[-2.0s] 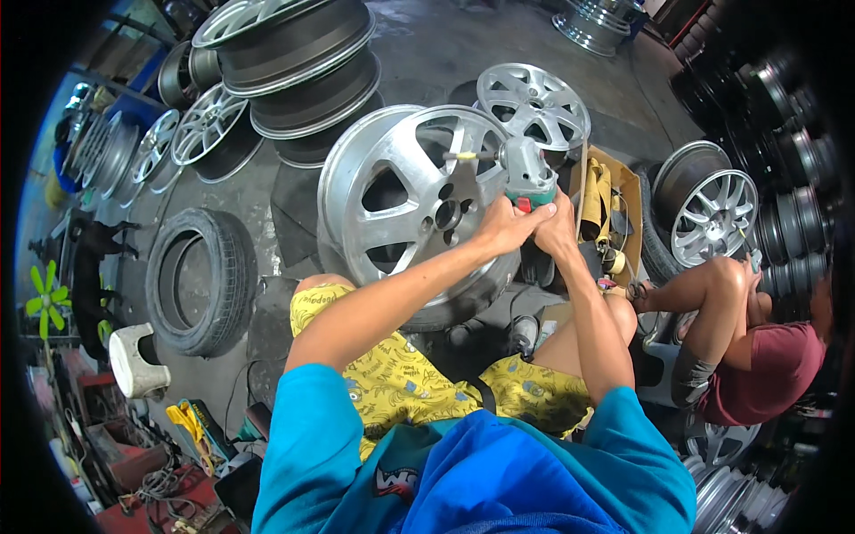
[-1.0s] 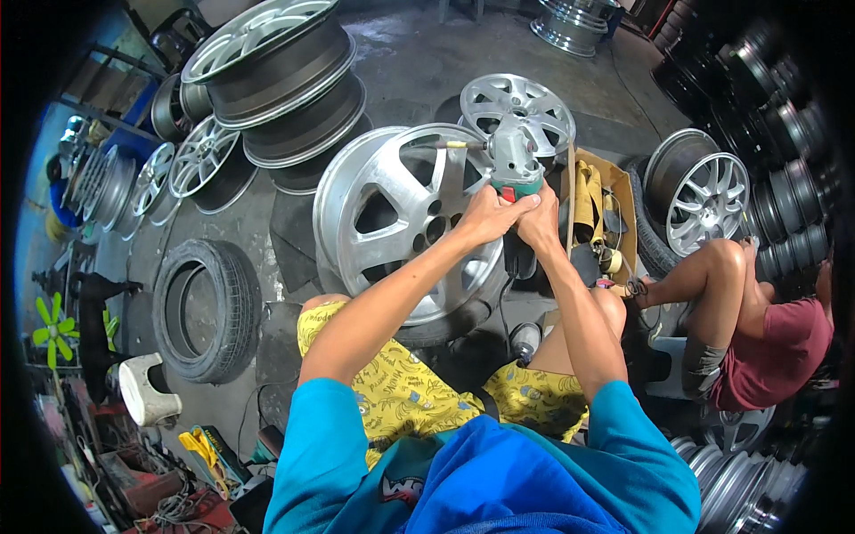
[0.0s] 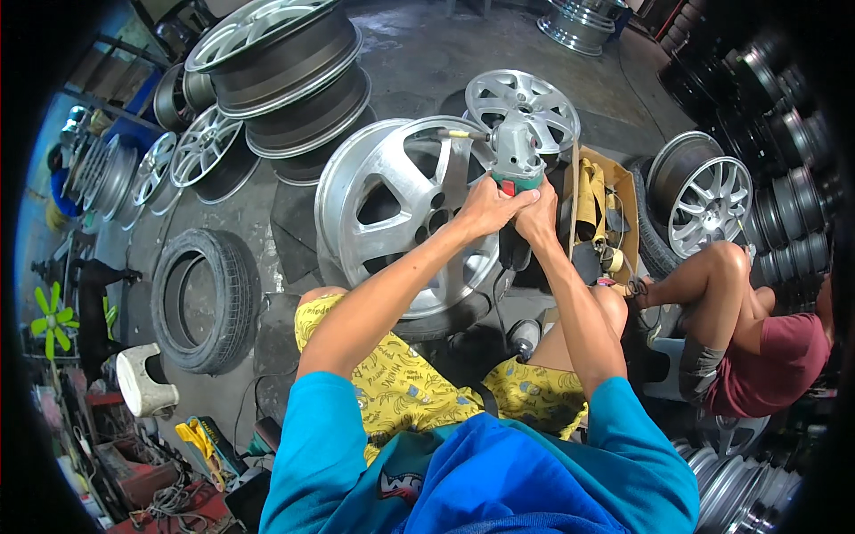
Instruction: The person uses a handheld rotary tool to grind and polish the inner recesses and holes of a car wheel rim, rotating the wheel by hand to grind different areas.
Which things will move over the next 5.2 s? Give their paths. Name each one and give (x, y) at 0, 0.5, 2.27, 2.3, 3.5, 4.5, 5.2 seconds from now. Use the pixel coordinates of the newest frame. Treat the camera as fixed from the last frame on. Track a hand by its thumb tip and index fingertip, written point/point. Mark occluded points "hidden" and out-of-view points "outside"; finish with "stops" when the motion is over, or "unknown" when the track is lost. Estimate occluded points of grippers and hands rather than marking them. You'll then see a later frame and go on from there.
green and silver rotary grinder: (517, 175) (518, 176) (513, 212) (511, 214) (520, 228) (512, 212) (520, 226)
left hand: (538, 195)/(516, 212) (536, 195)/(521, 202) (535, 225)/(518, 228) (533, 226)/(516, 232) (537, 240)/(518, 230) (531, 231)/(516, 228) (534, 240)/(515, 238)
right hand: (496, 190)/(519, 172) (499, 191)/(520, 172) (499, 222)/(518, 200) (497, 225)/(516, 203) (499, 241)/(518, 215) (496, 225)/(518, 200) (501, 237)/(511, 223)

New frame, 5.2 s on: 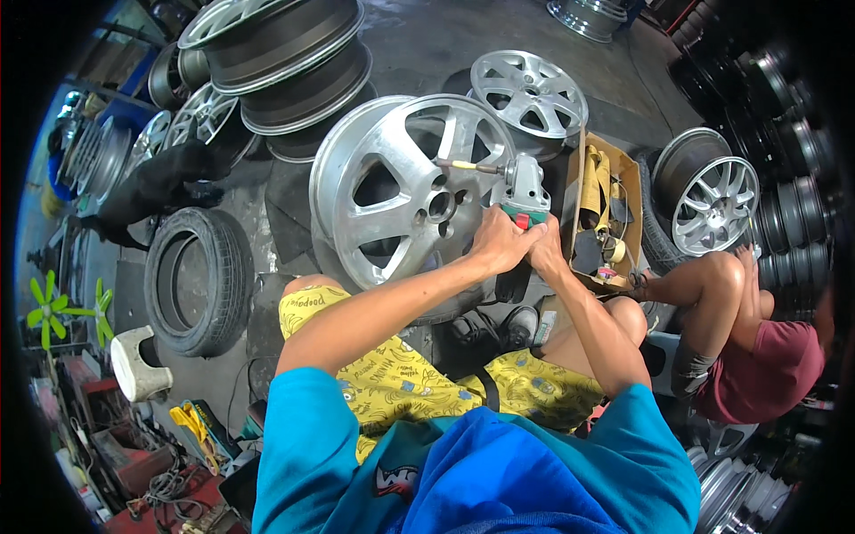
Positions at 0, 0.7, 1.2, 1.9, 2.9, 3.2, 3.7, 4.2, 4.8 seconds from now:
green and silver rotary grinder: (525, 211) (517, 155) (528, 159) (535, 166) (564, 199) (584, 208) (569, 205) (553, 261) (511, 295)
left hand: (540, 227)/(519, 223) (540, 172)/(519, 188) (547, 176)/(520, 196) (555, 178)/(523, 202) (564, 243)/(527, 213) (504, 312)/(487, 297) (508, 318)/(495, 288) (558, 279)/(522, 258) (464, 286)/(461, 294)
right hand: (504, 221)/(515, 208) (503, 167)/(523, 152) (508, 171)/(530, 157) (516, 176)/(529, 165) (543, 204)/(549, 196) (570, 199)/(570, 189) (556, 194)/(553, 188) (535, 263)/(539, 251) (496, 294)/(508, 279)

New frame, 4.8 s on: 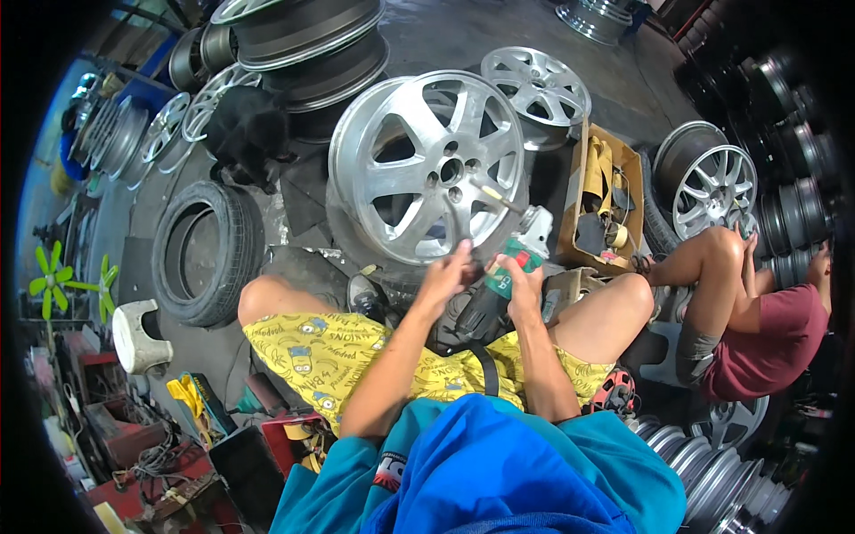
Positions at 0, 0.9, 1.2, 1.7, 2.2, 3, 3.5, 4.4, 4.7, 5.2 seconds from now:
green and silver rotary grinder: (514, 260) (546, 245) (551, 251) (558, 254) (566, 262) (539, 251) (544, 248) (542, 139) (538, 149) (537, 146)
left hand: (468, 250)/(465, 263) (398, 244)/(393, 246) (384, 202)/(360, 188) (439, 72)/(421, 70) (423, 77)/(413, 76) (377, 248)/(370, 245) (366, 158)/(355, 155) (534, 166)/(511, 132) (547, 182)/(514, 150) (546, 179)/(517, 159)
right hand: (500, 258)/(512, 246) (537, 236)/(538, 232) (546, 241)/(545, 236) (549, 251)/(553, 244) (561, 252)/(561, 246) (533, 242)/(537, 233) (534, 242)/(538, 234) (524, 145)/(551, 128) (522, 160)/(548, 141) (518, 156)/(548, 140)

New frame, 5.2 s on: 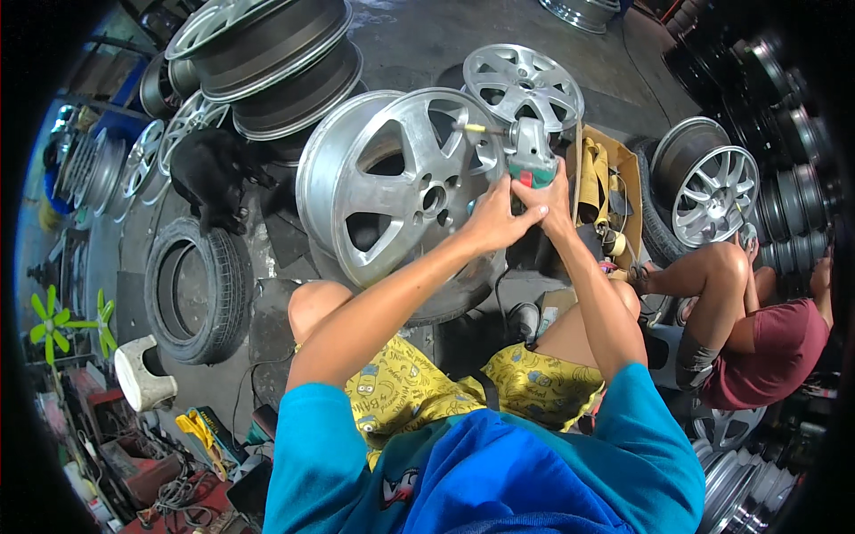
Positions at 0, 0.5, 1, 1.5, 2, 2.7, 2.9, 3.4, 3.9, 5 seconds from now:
green and silver rotary grinder: (532, 170) (531, 177) (538, 176) (537, 162) (534, 155) (528, 160) (525, 157) (536, 151) (537, 159) (527, 173)
right hand: (511, 181)/(543, 159) (509, 187)/(540, 165) (516, 186)/(540, 169) (514, 172)/(544, 155) (509, 164)/(546, 146) (507, 169)/(543, 151) (504, 166)/(539, 148) (512, 162)/(546, 146) (515, 166)/(546, 150) (503, 182)/(534, 166)

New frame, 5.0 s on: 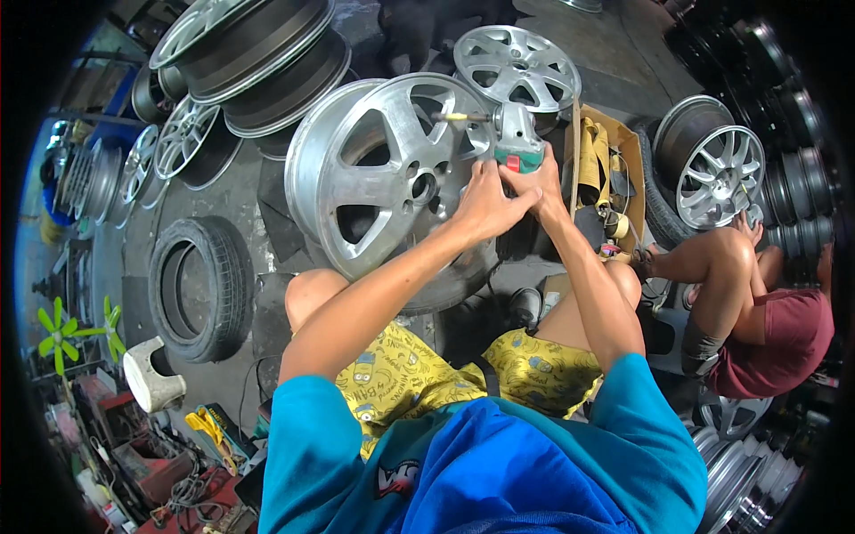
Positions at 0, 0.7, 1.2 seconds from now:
green and silver rotary grinder: (518, 156) (523, 191) (519, 187)
left hand: (537, 195)/(494, 172) (546, 215)/(498, 205) (541, 210)/(491, 195)
right hand: (494, 166)/(526, 148) (501, 201)/(525, 181) (496, 195)/(516, 177)

